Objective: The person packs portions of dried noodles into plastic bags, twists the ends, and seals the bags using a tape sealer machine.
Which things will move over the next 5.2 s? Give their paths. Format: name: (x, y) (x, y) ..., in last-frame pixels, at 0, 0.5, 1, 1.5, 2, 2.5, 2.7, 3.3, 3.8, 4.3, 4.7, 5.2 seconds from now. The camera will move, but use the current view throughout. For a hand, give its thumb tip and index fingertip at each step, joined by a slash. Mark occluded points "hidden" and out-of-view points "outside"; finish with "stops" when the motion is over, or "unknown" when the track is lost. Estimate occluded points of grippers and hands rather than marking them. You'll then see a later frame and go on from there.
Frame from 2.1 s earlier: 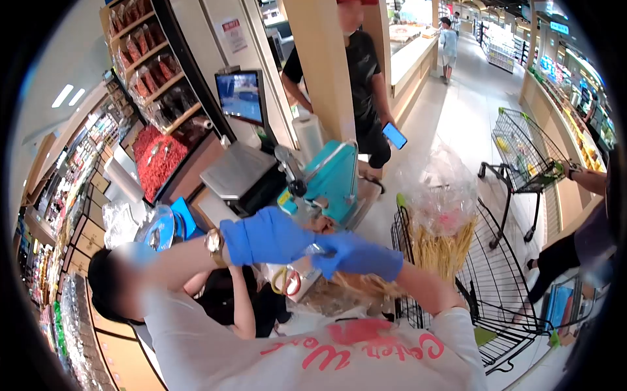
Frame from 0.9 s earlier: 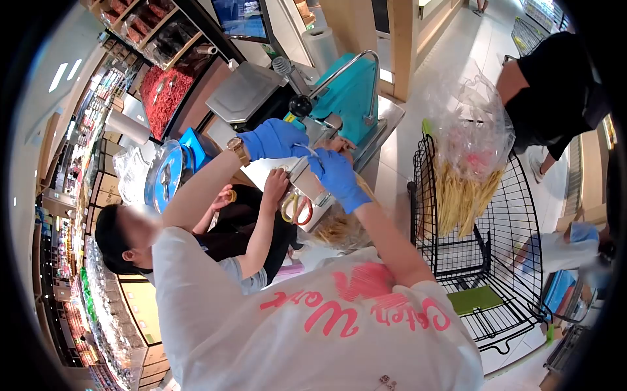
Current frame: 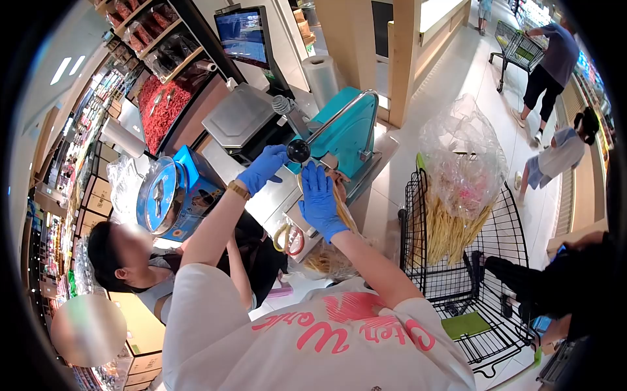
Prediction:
clear bag of dried noodles: (338, 200) (340, 205) (328, 205) (302, 203) (310, 196) (314, 214) (321, 217) (488, 251) (506, 234) (469, 225) hidden hidden
metal sealer lever with black knob: (298, 151) (298, 151) (308, 147) (285, 179) (286, 231) (301, 144) stops
left hand: (289, 155)/(291, 151) (287, 152)/(293, 150) (290, 151)/(295, 150) (280, 148)/(284, 150) (279, 149)/(283, 150) (293, 166)/(291, 161) (315, 181)/(315, 179) (413, 224)/(425, 179) (430, 210)/(436, 191) (378, 235)/(378, 221) (319, 251)/(322, 250) (316, 255)/(313, 256)
right hand: (302, 201)/(306, 170) (308, 198)/(308, 175) (331, 154)/(322, 151) (279, 162)/(276, 167) (277, 231)/(276, 233) (316, 167)/(303, 171) (347, 194)/(347, 184) (563, 275)/(547, 259) (529, 227)/(521, 228) (488, 191)/(489, 190) (491, 238)/(495, 229) (475, 255)/(477, 247)

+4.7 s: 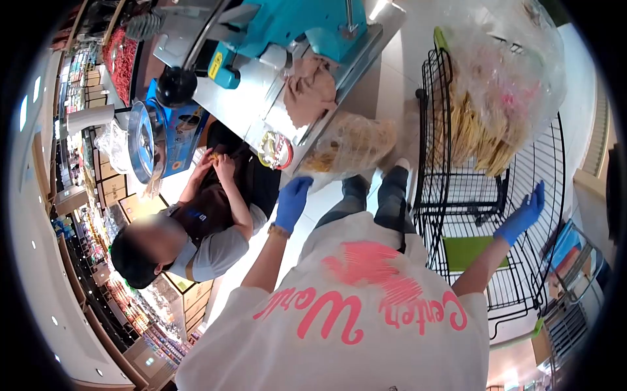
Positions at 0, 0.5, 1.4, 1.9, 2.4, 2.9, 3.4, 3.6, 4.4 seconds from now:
clear bag of dried noodles: hidden hidden (229, 259) (221, 249) (182, 246) (255, 263) (267, 177) (268, 165) (279, 144)
left hand: (304, 184)/(309, 180) (316, 167)/(313, 168) (188, 273)/(165, 264) (200, 239)/(206, 230) (92, 225)/(117, 228) (221, 230)/(220, 189) (231, 138)/(236, 127) (232, 117)/(232, 109) (192, 89)/(204, 84)
right hand: (535, 194)/(541, 181) (509, 224)/(515, 211) (244, 230)/(236, 213) (229, 251)/(207, 216) (212, 256)/(199, 187) (226, 226)/(216, 191) (257, 142)/(264, 128) (254, 118)/(266, 105) (258, 142)/(240, 108)

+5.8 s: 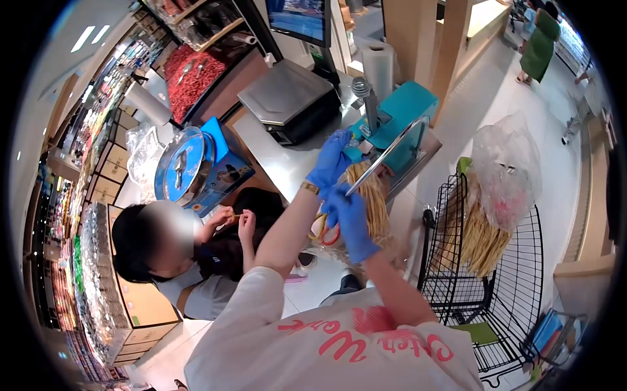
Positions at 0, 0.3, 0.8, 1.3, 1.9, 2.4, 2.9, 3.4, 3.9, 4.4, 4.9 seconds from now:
clear bag of dried noodles: (366, 195) (369, 196) (372, 209) (399, 217) (538, 291) (499, 264) (495, 261) stops
metal sealer lever with black knob: (338, 202) (336, 222) (361, 161) (378, 126) stops
left hand: (346, 134)/(350, 133) (346, 132)/(353, 130) (354, 149)/(351, 143) (429, 190)/(429, 190) (448, 218)/(456, 208) (425, 212)/(429, 205) (406, 241)/(404, 231) (355, 251)/(354, 244) (356, 259)/(356, 257) (382, 283)/(385, 280) (366, 247)/(371, 233)
right hand: (335, 191)/(333, 197) (325, 218)/(325, 219) (361, 149)/(348, 168) (416, 199)/(423, 181) (581, 291)/(576, 283) (525, 257)/(521, 255) (517, 232)/(527, 232) (485, 275)/(493, 261) (367, 250)/(373, 247) (384, 252)/(388, 249) (411, 268)/(412, 269)

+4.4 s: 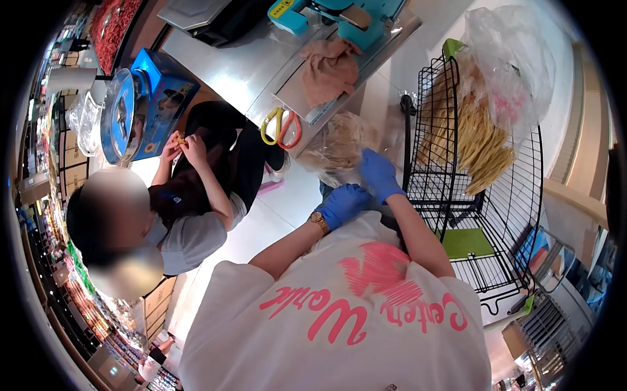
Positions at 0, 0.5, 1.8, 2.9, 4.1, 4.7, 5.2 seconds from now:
clear bag of dried noodles: hidden hidden (353, 157) (335, 166) (338, 170) (332, 183) (341, 201)
large clear plastic bag holding noodle packs: (341, 147) (354, 158) (350, 146) (353, 149) (366, 171) (372, 163) (368, 158)
left hand: (363, 201)/(368, 197) (337, 152)/(341, 134) (333, 165)/(325, 167) (294, 189)/(297, 190) (299, 185)/(297, 191) (254, 210)/(265, 191) (244, 269)/(251, 245)
right hand: (360, 159)/(365, 154) (399, 179)/(399, 178) (405, 176)/(402, 177) (387, 177)/(382, 170) (428, 183)/(427, 172) (437, 176)/(440, 182) (443, 177)/(444, 173)

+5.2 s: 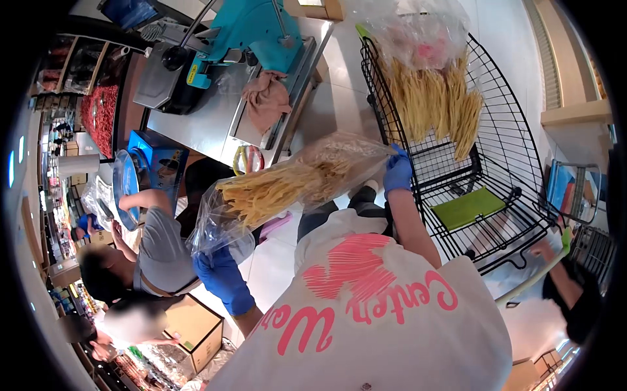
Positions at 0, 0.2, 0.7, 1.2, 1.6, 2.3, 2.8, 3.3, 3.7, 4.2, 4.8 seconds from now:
clear bag of dried noodles: (265, 195) (264, 188) (292, 138) (359, 117) (367, 104) (326, 92) (278, 122) (129, 137) (191, 213) (206, 148) (241, 157)
large clear plastic bag holding noodle packs: (343, 164) (343, 158) (331, 134) (379, 150) (346, 133) stops
left hand: (196, 257)/(197, 238) (193, 247)/(197, 228) (244, 159)/(245, 152) (300, 128)/(302, 128) (319, 95)/(324, 96) (306, 93)/(311, 86) (275, 89)/(279, 76) unknown
right hand: (396, 149)/(396, 146) (390, 153)/(388, 145) (324, 194)/(316, 178) (401, 188)/(406, 179) (428, 248)/(435, 251) (333, 100)/(358, 59) (269, 134)/(271, 98) (218, 180)/(223, 56) (180, 177)/(174, 107) (195, 162)/(204, 115) (230, 143)/(221, 122)

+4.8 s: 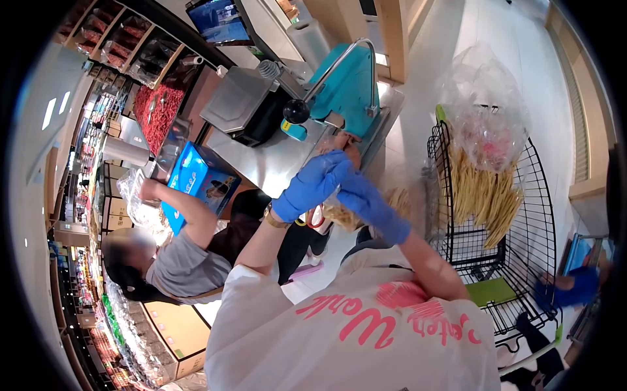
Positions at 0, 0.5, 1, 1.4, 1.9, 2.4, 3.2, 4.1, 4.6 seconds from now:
clear bag of dried noodles: (343, 212) (330, 193) (346, 207) (335, 197) (327, 161) (320, 194) (318, 166) (319, 186) (324, 185)
metal sealer lever with black knob: (296, 111) (296, 111) (296, 111) (296, 111) (296, 111) (296, 111) (284, 191) (280, 147) (280, 119)
left hand: (345, 168)/(343, 171) (326, 148)/(328, 150) (321, 172)/(338, 150) (310, 159)/(300, 161) (287, 126)/(286, 124) (286, 142)/(304, 151) (279, 143)/(297, 139) (275, 138)/(286, 145) (305, 172)/(302, 157)
right hand: (336, 199)/(332, 180) (321, 184)/(321, 170) (328, 177)/(326, 183) (315, 165)/(317, 160) (313, 143)/(323, 132) (322, 195)/(315, 171) (272, 171)/(268, 183) (264, 128)/(264, 152) (350, 168)/(350, 146)

